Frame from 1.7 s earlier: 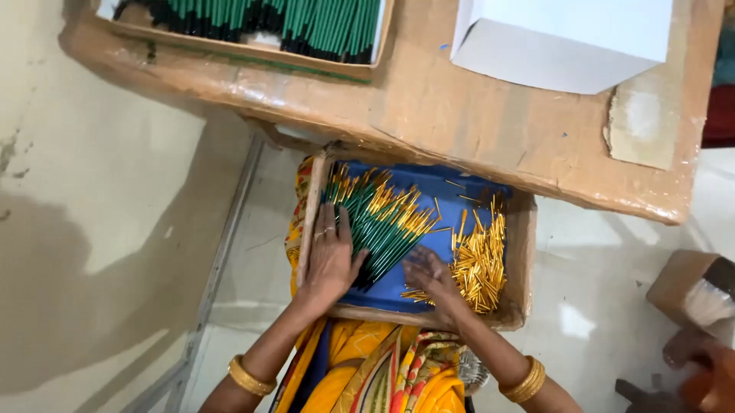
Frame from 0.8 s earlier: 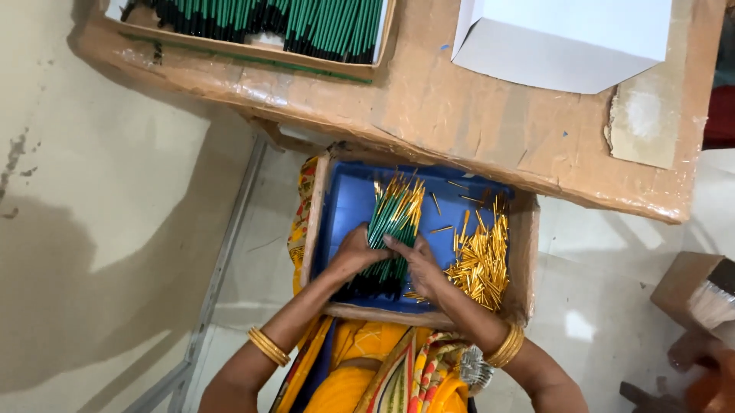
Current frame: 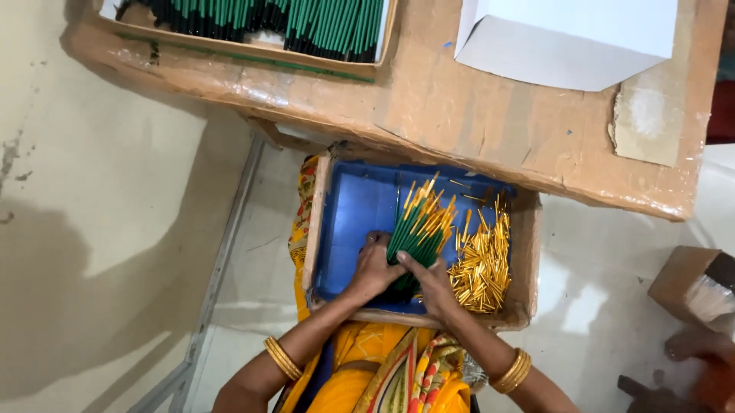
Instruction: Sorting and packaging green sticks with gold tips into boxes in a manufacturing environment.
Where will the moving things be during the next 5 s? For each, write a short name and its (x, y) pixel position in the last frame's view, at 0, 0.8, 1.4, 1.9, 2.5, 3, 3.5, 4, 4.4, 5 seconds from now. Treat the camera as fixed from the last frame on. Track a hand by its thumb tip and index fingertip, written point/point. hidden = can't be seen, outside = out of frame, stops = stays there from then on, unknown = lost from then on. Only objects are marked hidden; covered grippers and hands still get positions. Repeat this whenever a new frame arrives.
bundle of green brushes with gold tips: (416, 237) (421, 238) (416, 222) (433, 225) (422, 219) (419, 221) (420, 216) (405, 221) (404, 234) (403, 239)
single green brush with gold tip: hidden hidden (350, 297) (367, 289) (388, 279) stops
left hand: (407, 263)/(399, 243) (410, 263)/(400, 225) (408, 237)/(399, 196) (416, 244)/(415, 197) (413, 230)/(417, 191) (402, 235)/(413, 198) (398, 227)/(411, 191) (398, 245)/(395, 220) (398, 253)/(397, 241) (396, 248)/(394, 239)
right hand: (401, 256)/(402, 249) (402, 264)/(407, 239) (398, 241)/(408, 208) (414, 241)/(424, 209) (409, 228)/(420, 197) (403, 236)/(415, 198) (400, 228)/(408, 201) (398, 239)/(405, 216) (408, 249)/(411, 242) (407, 263)/(408, 245)

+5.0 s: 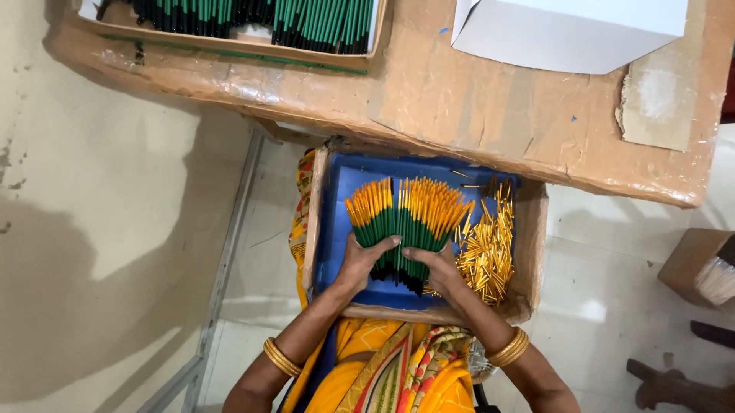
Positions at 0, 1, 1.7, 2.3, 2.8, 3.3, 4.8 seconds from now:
bundle of green brushes with gold tips: (404, 229) (404, 231) (397, 232) (398, 233) (425, 234) (402, 21) hidden
left hand: (397, 239)/(395, 230) (395, 243)/(391, 230) (394, 242)/(391, 229) (393, 242)/(390, 231) (377, 236)/(376, 229) (363, 57)/(321, 33) unknown
right hand: (408, 254)/(409, 235) (409, 252)/(411, 235) (397, 254)/(401, 235) (398, 254)/(400, 233) (418, 254)/(425, 228) (415, 92)/(408, 70) (400, 76)/(395, 48)

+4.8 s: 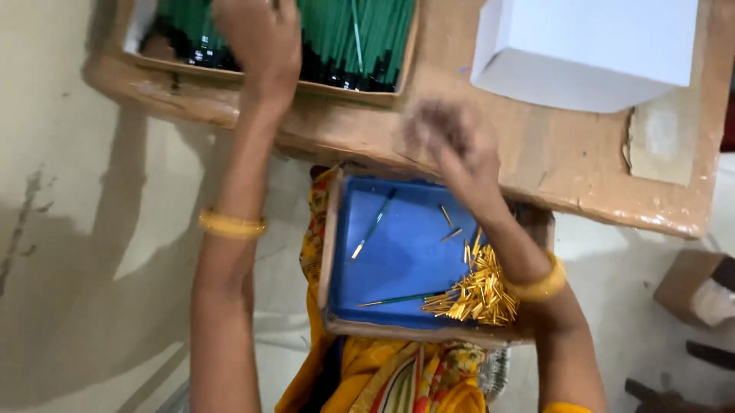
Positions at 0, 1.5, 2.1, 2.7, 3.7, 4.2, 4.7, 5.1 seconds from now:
single green brush with gold tip: (402, 298) (401, 266) (385, 277) (382, 277) (238, 33) hidden hidden hidden
single green brush with gold tip: (373, 225) (402, 262) (381, 274) (380, 274) (249, 34) hidden hidden hidden
large gold brush tip with orange bristles: hidden hidden hidden (511, 238) (639, 135) (633, 150) (688, 147) (710, 76)
right hand: (424, 131)/(421, 105) (409, 287)/(399, 280) (484, 266)/(488, 256) (508, 249)/(507, 242) (612, 156)/(618, 142) (613, 171)/(619, 154) (644, 170)/(656, 156) (682, 112)/(668, 94)

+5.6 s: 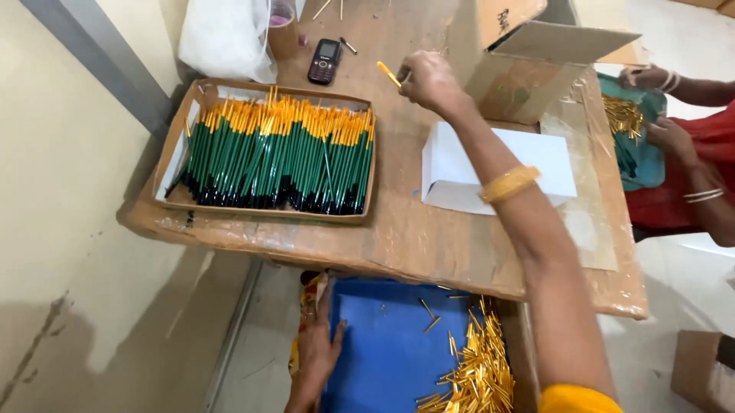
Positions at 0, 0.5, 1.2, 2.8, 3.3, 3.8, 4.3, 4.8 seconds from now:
large gold brush tip with orange bristles: (389, 75) (358, 99) (358, 99) (358, 99) (358, 99) (358, 99) (358, 99) hidden
brown cardboard carton with flaps: (528, 57) (528, 57) (552, 81) (529, 88) (525, 71) (496, 73) (506, 105) hidden
bundle of bare green brush handles: hidden hidden hidden hidden hidden hidden (467, 223) (390, 244)
left hand: (343, 323)/(324, 285) (340, 330)/(322, 293) (492, 115)/(489, 62) (454, 100)/(456, 63) (456, 66)/(453, 62) (463, 74)/(464, 46) (476, 252)/(476, 187) (428, 264)/(420, 246)
right hand: (405, 90)/(404, 82) (526, 25)/(525, 19) (528, 142)/(519, 116) unknown

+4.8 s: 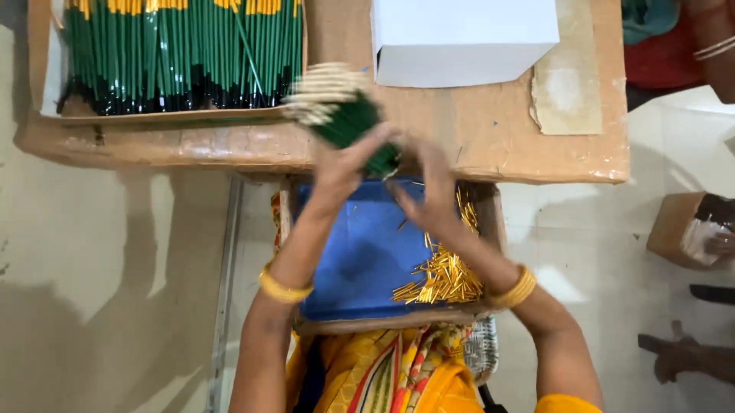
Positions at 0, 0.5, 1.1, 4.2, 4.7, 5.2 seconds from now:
bundle of bare green brush handles: (345, 118) (375, 274) (406, 290) (260, 231) (320, 266) (314, 255)
blue tray in cardboard frame: (393, 250) (393, 250) (393, 250) (380, 237) (381, 252) (412, 259)
left hand: (391, 138)/(381, 117) (394, 275)/(390, 260) (423, 312)/(428, 290) (303, 259)/(302, 241) (343, 272)/(338, 257) (334, 267)/(330, 252)
right hand: (385, 187)/(400, 151) (455, 261)/(445, 256) (443, 275)/(410, 254) (501, 252)/(511, 243) (499, 256)/(509, 248) (609, 145)/(612, 86)

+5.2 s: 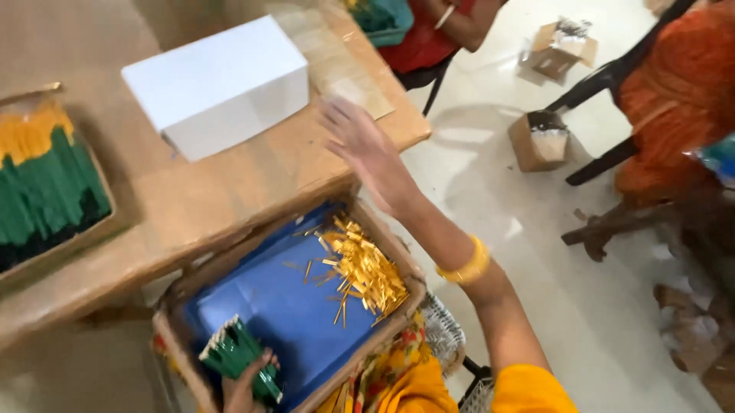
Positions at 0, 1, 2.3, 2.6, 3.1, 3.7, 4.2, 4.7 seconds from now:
bundle of bare green brush handles: (241, 359) hidden (245, 347) (257, 341) (293, 324) (314, 318) (317, 316) (305, 322)
right hand: (347, 144)/(335, 106) outside/(475, 383) (421, 398)/(397, 379) (345, 324)/(342, 321) (340, 297)/(334, 295) (324, 301)/(318, 295) (329, 301)/(331, 303) (342, 300)/(341, 299)

